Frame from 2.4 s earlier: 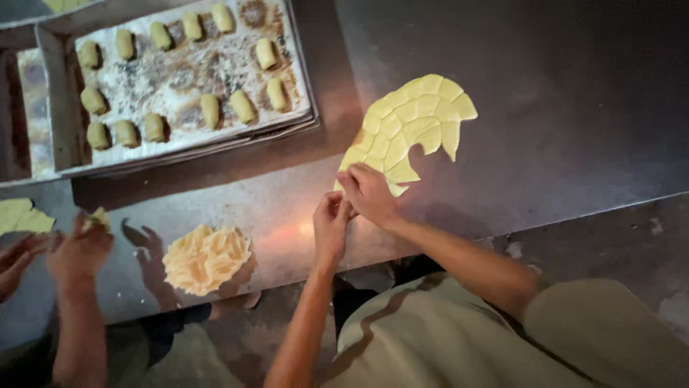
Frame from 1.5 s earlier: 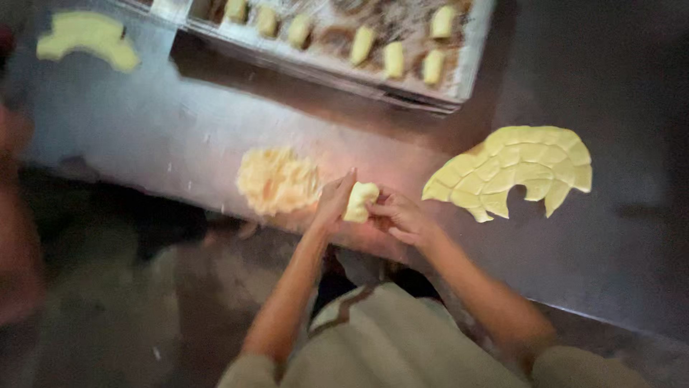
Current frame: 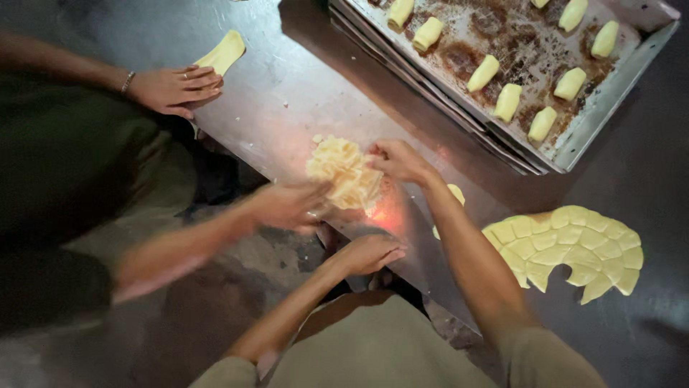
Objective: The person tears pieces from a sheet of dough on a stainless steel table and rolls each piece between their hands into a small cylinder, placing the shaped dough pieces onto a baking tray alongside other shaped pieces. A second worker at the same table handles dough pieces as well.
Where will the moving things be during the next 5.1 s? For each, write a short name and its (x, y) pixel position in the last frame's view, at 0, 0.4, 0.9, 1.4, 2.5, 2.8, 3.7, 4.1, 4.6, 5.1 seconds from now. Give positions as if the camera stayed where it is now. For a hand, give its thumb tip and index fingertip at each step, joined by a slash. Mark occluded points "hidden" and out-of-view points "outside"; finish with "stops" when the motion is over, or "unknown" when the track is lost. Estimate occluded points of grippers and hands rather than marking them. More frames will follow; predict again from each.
small yellow dough piece: (452, 203) (452, 203) (451, 212) (454, 223) (447, 230) (452, 235) (474, 223) outside (633, 46) (633, 46)
small yellow dough piece: hidden hidden hidden hidden hidden hidden hidden hidden (649, 285) (633, 266)
left hand: (401, 257)/(404, 250) (424, 235)/(426, 229) (441, 212)/(454, 194) (445, 210)/(447, 191) (424, 248)/(428, 243) (434, 235)/(438, 222) (419, 250)/(422, 238) (359, 238)/(365, 231) (399, 236)/(406, 232) (454, 287)/(457, 280)
right hand: (368, 164)/(369, 157) (460, 217)/(453, 194) (455, 201)/(458, 195) (457, 212)/(449, 196) (460, 253)/(461, 248) (451, 243)/(459, 231) (467, 229)/(469, 217) outside (582, 261)/(594, 265) (627, 253)/(628, 266)

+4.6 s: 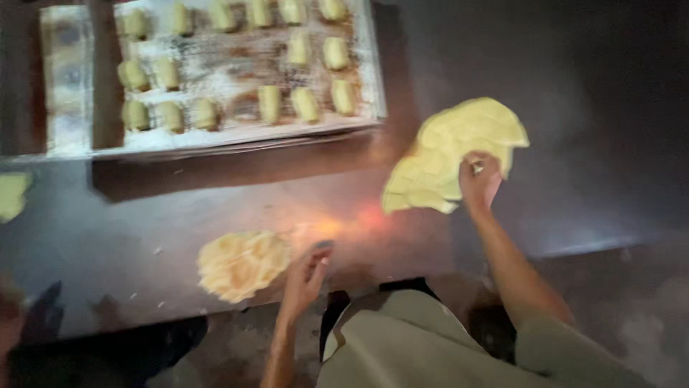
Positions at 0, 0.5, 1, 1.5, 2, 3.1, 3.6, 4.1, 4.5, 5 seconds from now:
small yellow dough piece: (516, 134) (505, 124) (540, 226) (384, 203) (332, 210) (350, 268) (343, 211) stops
left hand: (324, 262)/(329, 252) (394, 261)/(395, 252) (434, 234)/(436, 226) (376, 198)/(372, 196) (339, 218)/(339, 213) (319, 234)/(344, 236) (330, 232)/(326, 226) (378, 255)/(368, 236) (351, 271)/(351, 260) (337, 226)/(334, 213)
right hand: (464, 156)/(475, 151) (493, 119)/(505, 125) (528, 225)/(519, 217) (394, 198)/(384, 194) (334, 192)/(338, 203) (358, 267)/(343, 259) (358, 252)/(355, 221) (273, 234)/(262, 220) (284, 249)/(279, 239) (354, 203)/(346, 200)

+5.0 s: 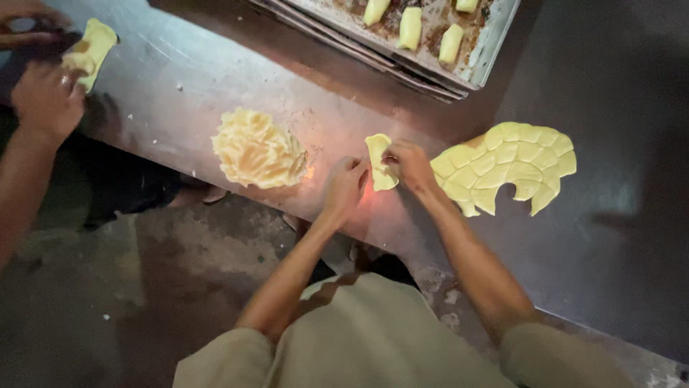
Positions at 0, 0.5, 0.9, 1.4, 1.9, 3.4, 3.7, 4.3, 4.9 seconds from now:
small yellow dough piece: (381, 162) (381, 163) (382, 172) (381, 177) (377, 186) (391, 187) (396, 171) (362, 10) (358, 14)
left hand: (364, 172)/(369, 158) (375, 167)/(373, 158) (370, 167)/(366, 153) (362, 183)/(366, 171) (362, 192)/(364, 176) (391, 197)/(390, 184) (387, 179)/(387, 159) (331, 154)/(333, 143) (317, 167)/(317, 146)
right hand: (391, 161)/(385, 153) (372, 143)/(376, 126) (387, 182)/(377, 166) (393, 178)/(391, 172) (383, 197)/(379, 169) (403, 191)/(402, 183) (404, 178)/(406, 162) (331, 53)/(351, 23) (542, 208)/(548, 214)

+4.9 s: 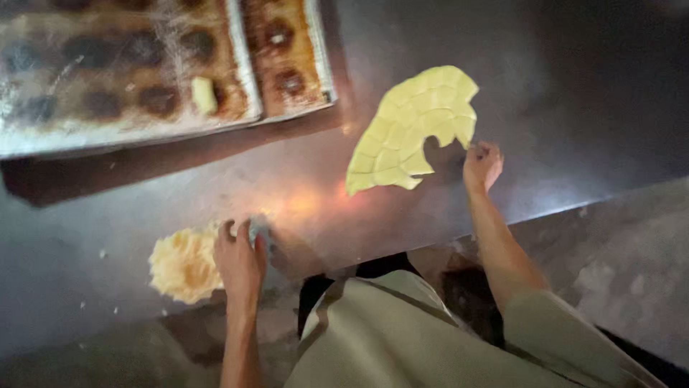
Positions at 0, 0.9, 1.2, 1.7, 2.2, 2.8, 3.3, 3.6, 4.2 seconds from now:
small yellow dough piece: hidden (393, 182) (393, 176) (421, 230) (401, 175) (334, 194) (319, 198) (319, 188) (330, 180)
left hand: (259, 236)/(247, 219) (381, 180)/(391, 166) (389, 176)/(388, 167) (393, 164)/(389, 160) (395, 179)/(395, 167) (324, 196)/(322, 186) (313, 201)/(316, 193) (313, 200)/(312, 188) (319, 193)/(321, 189)
right hand: (467, 137)/(477, 137) (384, 187)/(395, 181) (387, 183)/(398, 169) (426, 230)/(430, 214) (404, 179)/(406, 153) (345, 181)/(339, 173) (326, 178)/(330, 172) (325, 190)/(323, 185) (329, 175)/(333, 179)

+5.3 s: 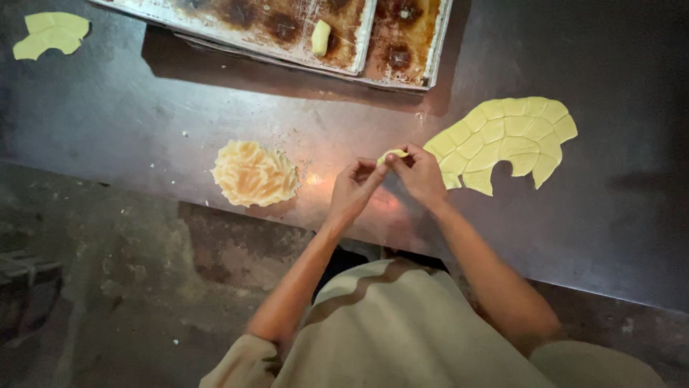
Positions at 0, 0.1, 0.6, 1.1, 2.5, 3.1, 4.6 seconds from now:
small yellow dough piece: (392, 157) (392, 155) (381, 155) (366, 171) (370, 168) (371, 152) (377, 172)
left hand: (382, 168)/(383, 164) (379, 163)/(380, 158) (373, 148)/(377, 157) (332, 140)/(348, 160) (384, 216)/(382, 200) (324, 220)/(330, 211) (376, 166)/(363, 151)
right hand: (389, 155)/(389, 157) (392, 154)/(394, 153) (395, 127)/(390, 147) (403, 130)/(380, 150) (348, 132)/(345, 125) (283, 158)/(277, 152) (379, 163)/(379, 159)

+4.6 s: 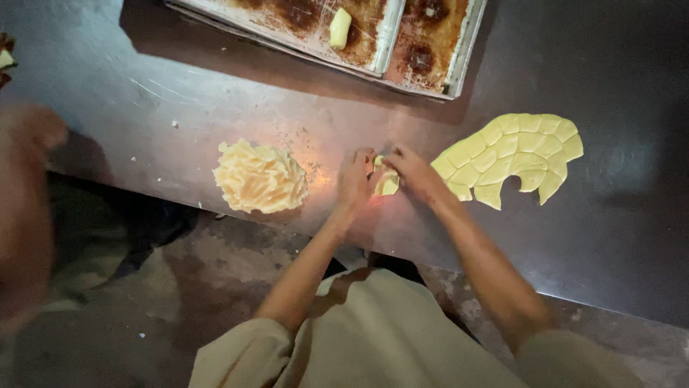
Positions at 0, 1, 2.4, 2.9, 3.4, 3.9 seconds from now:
small yellow dough piece: (385, 177) (387, 190) (384, 197) (369, 183) outside (342, 26)
left hand: (383, 170)/(370, 153) (366, 217)/(373, 207) (379, 214)/(369, 192) (358, 179)/(368, 186) (301, 204)/(305, 195) (356, 234)/(360, 223)
right hand: (387, 167)/(386, 163) (401, 212)/(399, 209) (365, 171)/(354, 155) (386, 196)/(380, 178) outside (514, 153)/(515, 155)

